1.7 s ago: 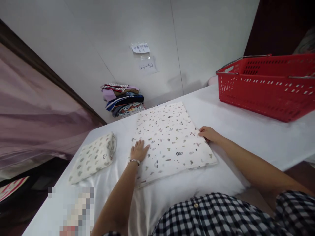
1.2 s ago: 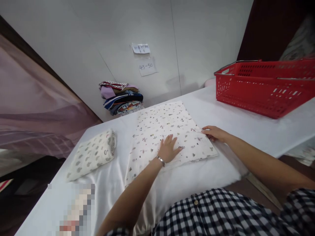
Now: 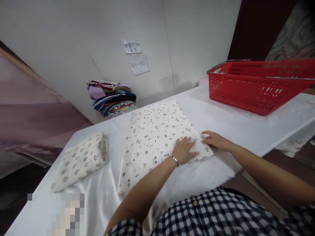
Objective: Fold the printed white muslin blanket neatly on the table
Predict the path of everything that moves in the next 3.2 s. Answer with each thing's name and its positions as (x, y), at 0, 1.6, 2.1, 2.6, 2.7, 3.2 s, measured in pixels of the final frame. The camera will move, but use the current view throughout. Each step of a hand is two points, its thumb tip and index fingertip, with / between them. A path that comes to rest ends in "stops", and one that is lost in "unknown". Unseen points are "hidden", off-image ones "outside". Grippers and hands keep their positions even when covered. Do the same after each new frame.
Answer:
left hand: (198, 154)/(195, 143) (136, 160)/(129, 156) (125, 167)/(117, 166) (132, 154)/(127, 149) (140, 146)/(136, 140) (144, 129)/(137, 127)

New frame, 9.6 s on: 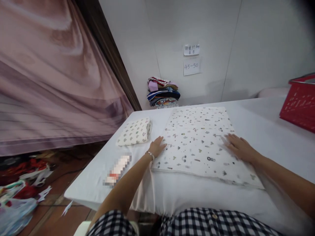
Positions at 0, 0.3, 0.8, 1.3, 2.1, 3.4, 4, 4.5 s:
printed white muslin blanket: (201, 136) (201, 136) (201, 136) (195, 137) (193, 138) (191, 138) stops
left hand: (165, 144)/(163, 137) (156, 159)/(160, 155) (150, 172)/(159, 165) (219, 183)/(223, 178) (256, 179)/(251, 182) (256, 171)/(254, 172) (259, 177)/(255, 177) (261, 179)/(259, 178)
right hand: (227, 144)/(225, 136) (256, 173)/(246, 161) (266, 185)/(253, 174) (268, 184)/(265, 184) (262, 185)/(267, 191) (260, 183)/(271, 195) (260, 183)/(265, 190) (267, 181)/(273, 187)

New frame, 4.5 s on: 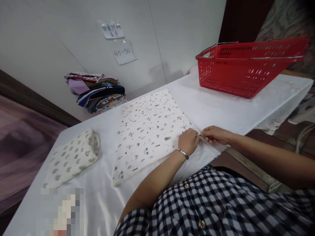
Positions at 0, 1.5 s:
left hand: (198, 136)/(198, 136) (193, 133)/(193, 131)

